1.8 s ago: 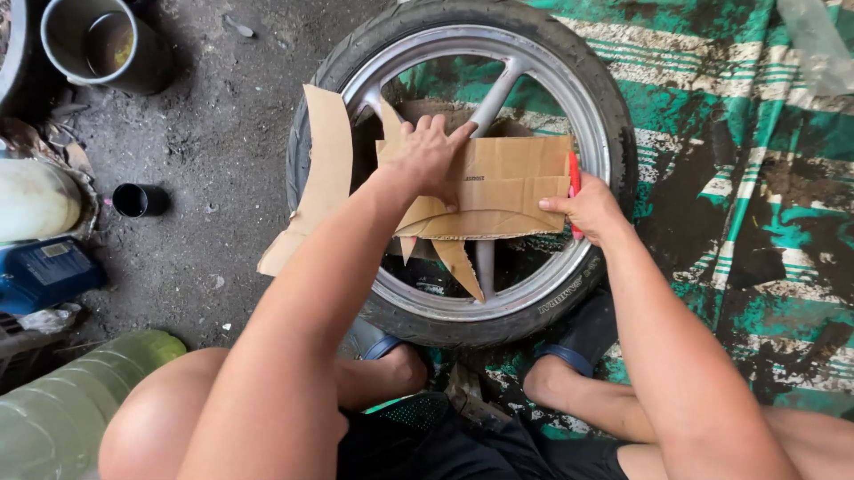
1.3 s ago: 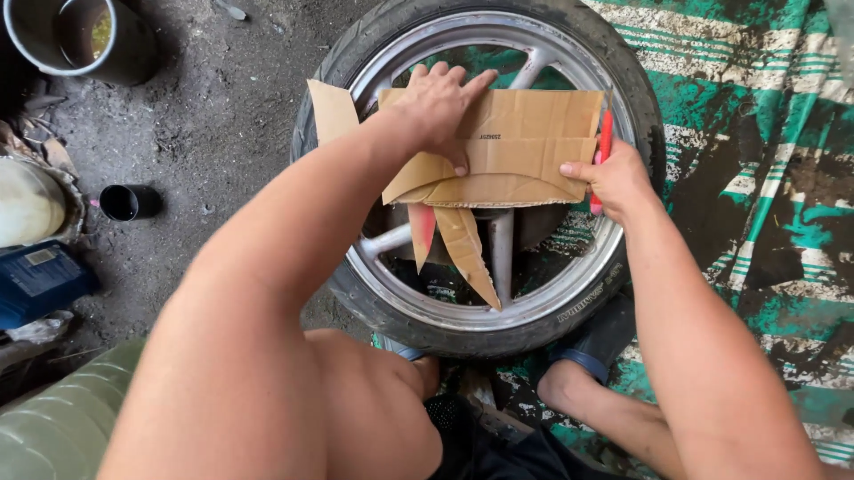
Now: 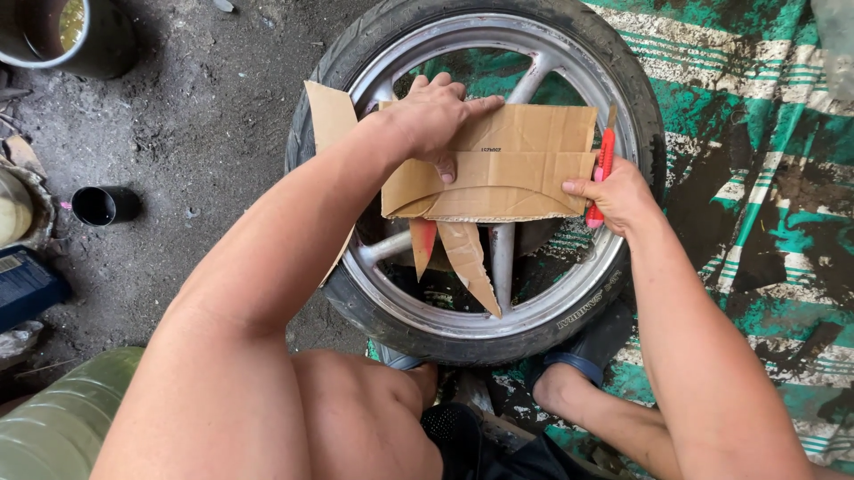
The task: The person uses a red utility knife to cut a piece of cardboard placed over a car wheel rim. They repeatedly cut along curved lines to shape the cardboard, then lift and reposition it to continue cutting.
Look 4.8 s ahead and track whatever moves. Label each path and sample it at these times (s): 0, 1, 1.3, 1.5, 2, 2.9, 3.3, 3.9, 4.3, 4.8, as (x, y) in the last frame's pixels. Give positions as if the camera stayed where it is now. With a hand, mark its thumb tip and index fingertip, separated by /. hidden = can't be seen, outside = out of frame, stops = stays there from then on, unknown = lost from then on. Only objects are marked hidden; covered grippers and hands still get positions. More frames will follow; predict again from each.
red utility knife: (606, 157) (529, 203) (494, 197) (489, 195) (494, 194) (523, 197) (538, 200) (540, 203) stops
left hand: (449, 185)/(502, 99) (447, 189)/(497, 105) (447, 188)/(496, 106) (449, 189)/(497, 105) (446, 189)/(493, 112) (445, 190)/(489, 112) (446, 191)/(489, 111) (446, 179)/(493, 159) (449, 160)/(505, 177) (451, 170)/(503, 181)
right hand: (563, 186)/(571, 165) (581, 227)/(534, 196) (543, 216)/(499, 191) (532, 210)/(497, 189) (538, 212)/(499, 186) (564, 215)/(531, 189) (578, 219)/(544, 192) (582, 220)/(548, 194) (574, 230)/(542, 199) (572, 230)/(543, 198)

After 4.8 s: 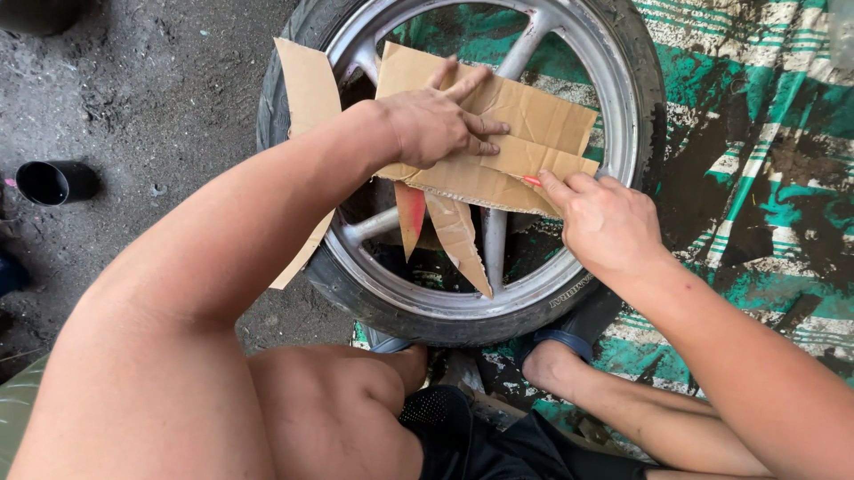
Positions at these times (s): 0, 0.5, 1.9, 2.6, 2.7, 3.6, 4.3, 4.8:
red utility knife: (534, 180) (536, 179) (566, 187) (582, 208) (586, 213) (567, 218) (483, 212) (469, 209)
rectangular printed cardboard sheet: (483, 131) (483, 133) (480, 133) (475, 133) (475, 132) (487, 125) (453, 124) (451, 123)
wide cardboard template with concave edge: (494, 153) (491, 154) (498, 149) (500, 148) (499, 146) (488, 138) (456, 128) (453, 128)
left hand: (444, 140)/(500, 153) (441, 149)/(502, 150) (441, 154)/(502, 142) (439, 154)/(500, 141) (442, 149)/(502, 139) (446, 171)/(509, 79) (462, 182)/(394, 65) (463, 180)/(394, 67)
right hand: (573, 205)/(542, 171) (575, 204)/(543, 171) (603, 215)/(577, 183) (606, 231)/(589, 202) (616, 239)/(594, 206) (537, 231)/(548, 231) (474, 244)/(488, 193) (465, 242)/(476, 195)

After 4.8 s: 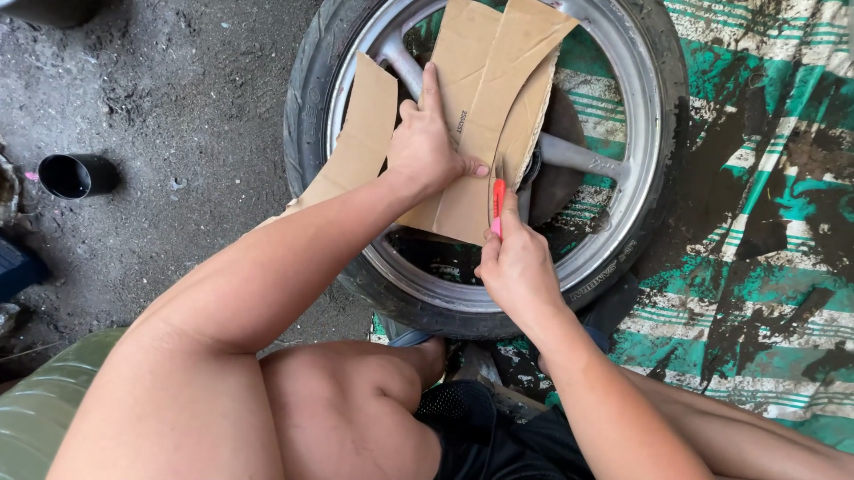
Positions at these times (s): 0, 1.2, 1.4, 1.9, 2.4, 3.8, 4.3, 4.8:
red utility knife: (499, 203) (499, 248) (500, 255) (521, 298) (604, 168) outside outside (764, 245)
rectangular printed cardboard sheet: (480, 117) (488, 127) (488, 128) (491, 125) (547, 144) (817, 49) outside outside
wide cardboard template with concave edge: (482, 123) (485, 130) (485, 130) (487, 126) (496, 99) hidden (521, 309) hidden
left hand: (491, 174)/(424, 62) (492, 175)/(427, 65) (491, 175)/(426, 63) (495, 173)/(430, 59) (484, 160)/(482, 51) unknown
right hand: (495, 236)/(505, 189) (504, 293)/(511, 241) (506, 298)/(510, 243) (529, 338)/(527, 286) (548, 173)/(558, 150) outside outside (758, 302)/(795, 227)

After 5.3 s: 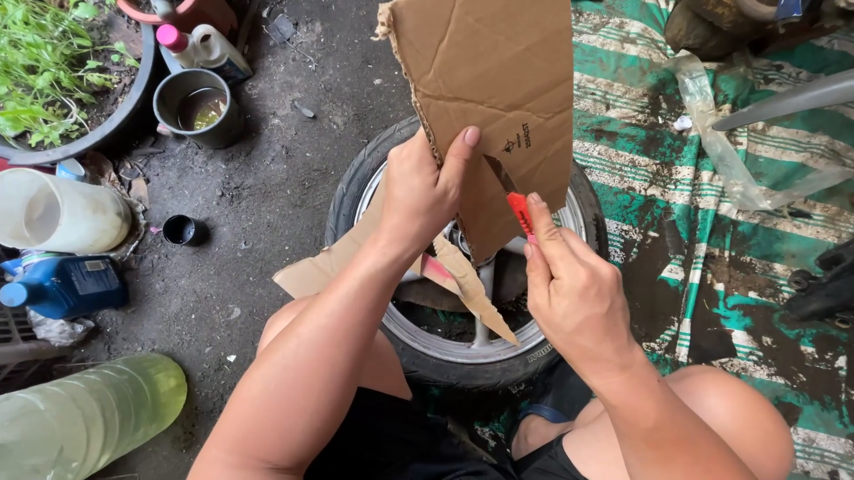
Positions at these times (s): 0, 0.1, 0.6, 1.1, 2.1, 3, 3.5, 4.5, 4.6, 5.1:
red utility knife: (519, 209) (519, 208) (514, 208) (522, 216) (511, 241) (534, 222) (530, 224) (603, 284) (636, 254) (577, 239)
rectangular printed cardboard sheet: (491, 107) (490, 108) (485, 106) (484, 108) (439, 84) (460, 91) (448, 84) (551, 133) (549, 132) (498, 324)
left hand: (471, 129)/(461, 142) (471, 129)/(461, 140) (465, 129)/(461, 147) (466, 127)/(463, 142) (412, 105)/(418, 136) (495, 153)/(485, 137) (485, 144)/(480, 139) (544, 202)/(532, 189) (538, 203)/(526, 195) (478, 299)/(489, 268)
right hand: (533, 244)/(526, 197) (533, 243)/(526, 196) (532, 245)/(523, 200) (539, 253)/(531, 208) (530, 279)/(524, 235) (554, 266)/(543, 216) (554, 269)/(541, 220) (603, 235)/(599, 221) (641, 225)/(610, 220) (540, 294)/(562, 249)

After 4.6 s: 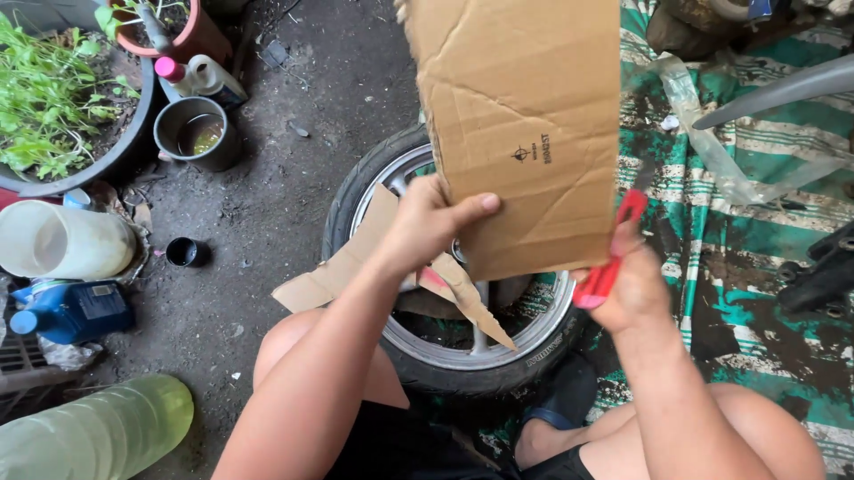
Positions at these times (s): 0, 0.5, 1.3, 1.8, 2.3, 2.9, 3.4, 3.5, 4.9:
red utility knife: (615, 247) (556, 235) (592, 210) (537, 237) (524, 219) (521, 218) (528, 227) (531, 230) (524, 261)
rectangular printed cardboard sheet: (520, 133) (486, 322) (503, 188) (467, 156) (470, 151) (474, 143) (475, 144) (476, 144) (483, 151)
left hand: (512, 200)/(502, 194) (466, 299)/(475, 268) (482, 192)/(474, 196) (473, 192)/(455, 184) (465, 196)/(454, 191) (468, 182)/(462, 175) (470, 177)/(463, 169) (475, 174)/(465, 168) (468, 169)/(461, 161)
right hand: (617, 217)/(589, 215) (524, 290)/(544, 246) (534, 225)/(544, 209) (533, 265)/(549, 212) (523, 255)/(533, 204) (524, 251)/(528, 205) (535, 260)/(534, 210) (538, 263)/(537, 212) (539, 297)/(529, 249)

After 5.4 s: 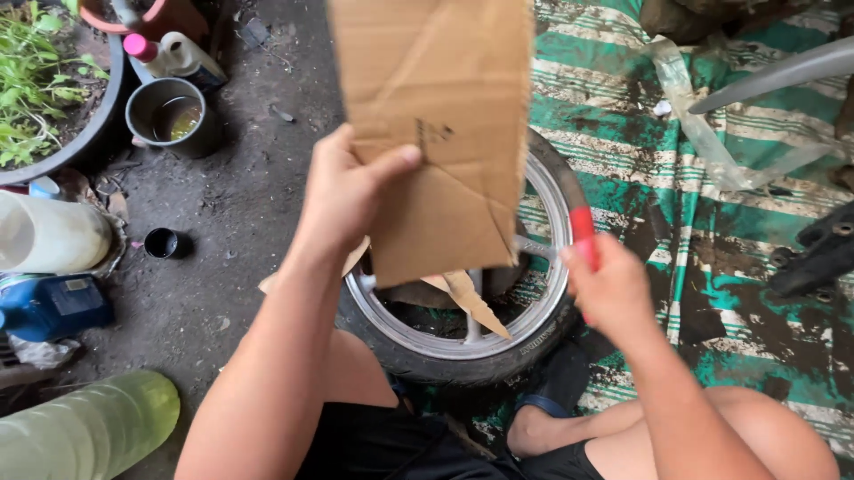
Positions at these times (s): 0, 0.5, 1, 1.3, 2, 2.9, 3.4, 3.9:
red utility knife: (583, 237) (599, 229) (592, 231) (560, 291) (571, 203) (512, 194) (501, 193) (495, 208)
rectangular printed cardboard sheet: (438, 127) (528, 211) (516, 186) (501, 232) (472, 162) (464, 136) (470, 134) (462, 137)
left hand: (420, 154)/(399, 133) (508, 224)/(497, 205) (479, 202)/(476, 169) (464, 198)/(446, 188) (458, 211)/(461, 202) (460, 196)/(467, 194) (458, 200)/(469, 198) (451, 185)/(458, 177)
right hand: (565, 255)/(574, 262) (566, 212)/(552, 189) (546, 263)/(592, 261) (554, 251)/(550, 256) (561, 234)/(564, 219) (507, 234)/(520, 183) (502, 231)/(513, 183) (504, 247)/(506, 200)

